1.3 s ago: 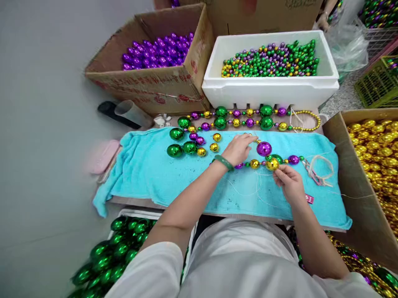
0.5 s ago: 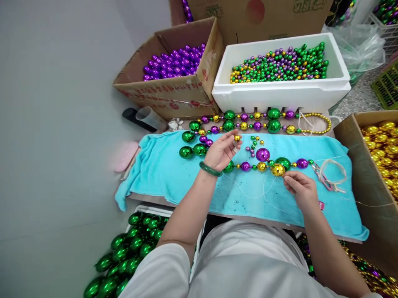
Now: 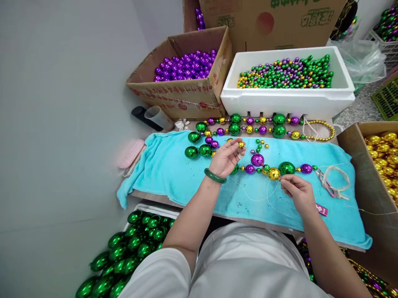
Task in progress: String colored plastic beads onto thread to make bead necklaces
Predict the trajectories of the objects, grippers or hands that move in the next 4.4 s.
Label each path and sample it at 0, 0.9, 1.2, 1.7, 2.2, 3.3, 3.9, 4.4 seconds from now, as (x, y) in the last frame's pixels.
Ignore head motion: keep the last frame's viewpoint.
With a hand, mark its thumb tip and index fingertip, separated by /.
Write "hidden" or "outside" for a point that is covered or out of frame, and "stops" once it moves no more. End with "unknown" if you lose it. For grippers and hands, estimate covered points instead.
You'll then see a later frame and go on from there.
long beading needle with thread: (265, 166) (253, 176) (239, 169) (241, 169) (263, 163) hidden (293, 135) (294, 140)
medium gold bead: (274, 174) (262, 180) (256, 185) (258, 185) hidden hidden (220, 163) (220, 163)
medium purple bead: (257, 161) (250, 169) (244, 178) (246, 192) (252, 190) (214, 179) (213, 176) (215, 172)
small gold bead: (241, 145) (236, 165) (229, 172) hidden hidden (212, 180) stops
left hand: (239, 145)/(241, 140) (238, 159)/(238, 160) (238, 162)/(239, 163) (231, 159)/(233, 158) (258, 184)/(259, 165) (217, 181)/(220, 167) (208, 184)/(208, 164) (216, 174)/(211, 160)
right hand: (281, 181)/(280, 181) (265, 188)/(265, 186) (263, 182)/(262, 176) (247, 179)/(248, 181) (256, 170)/(256, 171) (341, 170)/(346, 168) (295, 184)/(293, 178) (293, 193)/(288, 191)

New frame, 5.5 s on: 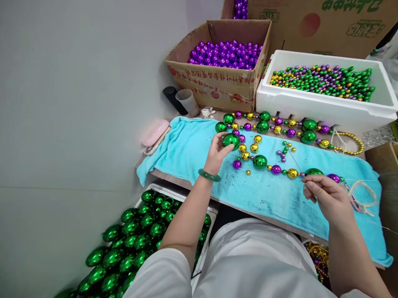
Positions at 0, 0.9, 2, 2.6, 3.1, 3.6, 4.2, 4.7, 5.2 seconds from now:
long beading needle with thread: (296, 163) (271, 174) (288, 165) (302, 158) (286, 162) (285, 165) (290, 160) (288, 159) (304, 152)
large green bead: (231, 142) (248, 157) (300, 175) (317, 177) (301, 177) (301, 176) (294, 184) (294, 192) (289, 181)
small purple bead: hidden hidden hidden (297, 151) (286, 144) (288, 148) (309, 177) (308, 188) (313, 185)
left hand: (233, 145)/(229, 133) (242, 158)/(247, 151) (281, 170)/(290, 163) (290, 154)/(290, 152) (275, 145)/(277, 143) (278, 151)/(279, 145) (294, 163)/(292, 166) (294, 155)/(292, 158) (261, 142)/(264, 137)
right hand: (306, 184)/(303, 181) (287, 185)/(283, 186) (307, 182)/(304, 185) (326, 186)/(323, 187) (312, 185)/(310, 187) (312, 184)/(310, 187) (304, 180)/(302, 176) (296, 182)/(293, 183) (311, 178)/(308, 178)

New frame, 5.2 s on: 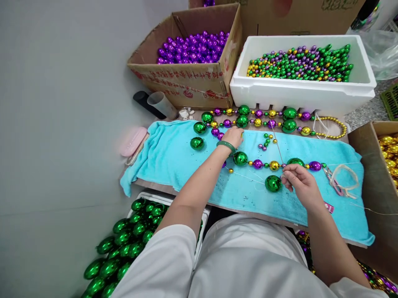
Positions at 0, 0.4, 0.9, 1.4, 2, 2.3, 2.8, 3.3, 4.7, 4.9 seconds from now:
long beading needle with thread: (277, 145) (273, 161) (271, 159) (270, 157) (281, 138) (285, 137) (286, 139) (274, 149) (272, 151) (272, 151)
medium gold bead: (241, 134) (251, 133) (248, 134) (254, 139) (290, 160) (294, 160) (295, 161) (286, 165) stops
left hand: (241, 139)/(243, 133) (256, 139)/(254, 128) (252, 140)/(250, 128) (253, 142)/(256, 133) (268, 142)/(271, 139) (263, 134)/(264, 135) (268, 144)/(270, 143) (255, 126)/(257, 127) (253, 130)/(257, 131) (253, 130)/(257, 131)
right hand: (285, 172)/(283, 171) (284, 174)/(282, 175) (285, 175)/(283, 174) (283, 174)/(280, 174) (293, 168)/(292, 168) (297, 169)/(297, 170) (298, 170)/(297, 170) (293, 173)/(291, 173) stops

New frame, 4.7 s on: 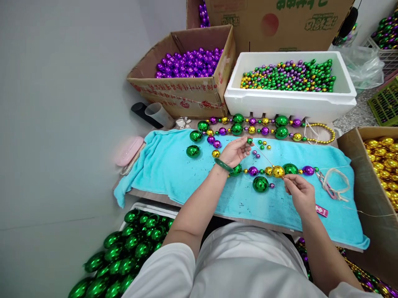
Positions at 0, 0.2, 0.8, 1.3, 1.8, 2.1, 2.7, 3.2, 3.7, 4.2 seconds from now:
long beading needle with thread: (266, 158) (266, 158) (266, 158) (273, 152) (268, 157) (260, 160) (259, 162) (258, 161) (263, 160) (281, 160)
medium gold bead: (278, 172) (278, 172) (278, 171) (282, 168) (279, 171) (273, 173) (273, 175) (273, 174) (274, 172) (288, 169)
small green bead: (249, 141) (249, 141) (249, 141) (276, 158) (272, 162) (266, 164) (264, 166) (265, 165) (267, 164) (282, 161)
medium purple bead: (217, 144) (217, 144) (217, 144) (220, 141) (223, 138) (241, 142) (241, 143) (240, 142) (253, 147) (278, 153)
left hand: (248, 138)/(251, 139) (247, 138)/(251, 139) (248, 140)/(250, 139) (234, 140)/(234, 137) (230, 143)/(229, 136) (237, 139)/(242, 141) (235, 138)/(242, 142) (234, 138)/(241, 141) (252, 148)/(254, 145) (268, 145)/(271, 148)
right hand: (284, 179)/(283, 179) (285, 179)/(284, 179) (285, 178)/(284, 179) (287, 176)/(286, 177) (285, 179)/(284, 179) (281, 181)/(279, 181) (281, 182)/(279, 184) (281, 181)/(279, 182) (280, 179)/(279, 180) (292, 176)/(292, 176)

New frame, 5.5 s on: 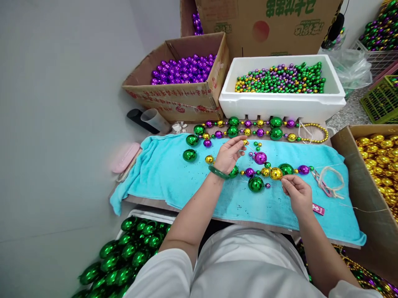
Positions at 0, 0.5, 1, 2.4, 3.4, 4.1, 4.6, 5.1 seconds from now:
long beading needle with thread: (267, 165) (269, 167) (278, 172) (294, 158) hidden (347, 155) (327, 152) (245, 175)
medium gold bead: (276, 174) (277, 175) (275, 198) hidden hidden (223, 186) stops
small green bead: (267, 165) (269, 166) hidden hidden hidden (231, 187) stops
medium purple bead: (261, 158) (262, 159) (275, 188) (268, 191) (239, 186) stops
small gold bead: (245, 142) (255, 150) (276, 181) hidden (249, 185) stops
large green bead: (190, 155) (190, 155) (190, 155) (190, 155) (190, 155) (193, 157) (192, 156) (217, 157)
left hand: (244, 143)/(246, 138) (255, 150)/(252, 150) (285, 160)/(284, 164) (279, 184)/(280, 181) (232, 191)/(231, 186) (204, 162)/(201, 155) (199, 158)/(191, 150) (207, 151)/(219, 154)
right hand: (283, 180)/(282, 181) (281, 182)/(283, 178) (279, 183)/(277, 177) (287, 173)/(285, 170) unknown

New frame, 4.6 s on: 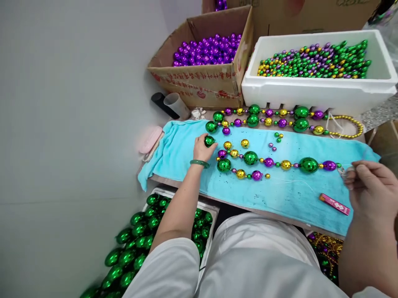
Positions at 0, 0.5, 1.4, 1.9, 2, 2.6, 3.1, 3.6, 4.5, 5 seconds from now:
long beading needle with thread: (372, 145) (266, 164) (270, 166) (272, 165) (272, 165) (280, 168) (291, 144) (302, 140) (288, 150) (287, 152)
large green bead: (210, 142) (238, 144) (254, 148) (258, 149) (259, 149) (268, 153) (301, 163) (313, 162) (300, 165) (296, 165)
small purple bead: hidden hidden hidden hidden hidden hidden (271, 144) (271, 144) (283, 132) (288, 143)
left hand: (217, 144)/(209, 136) (229, 136)/(241, 140) (252, 148)/(251, 140) (258, 150)/(257, 139) (259, 150)/(258, 139) (273, 159)/(270, 144) (262, 153)/(267, 148) (266, 144)/(271, 141) (279, 132)/(283, 130) (288, 146)/(287, 140)
right hand: (353, 167)/(356, 165) (283, 182)/(279, 181) (284, 180)/(279, 179) (285, 178)/(281, 178) (285, 178)/(281, 177) (287, 177)/(283, 177) (309, 174)/(307, 176) (319, 174)/(317, 176) (309, 175)/(306, 177) (306, 174)/(303, 177)

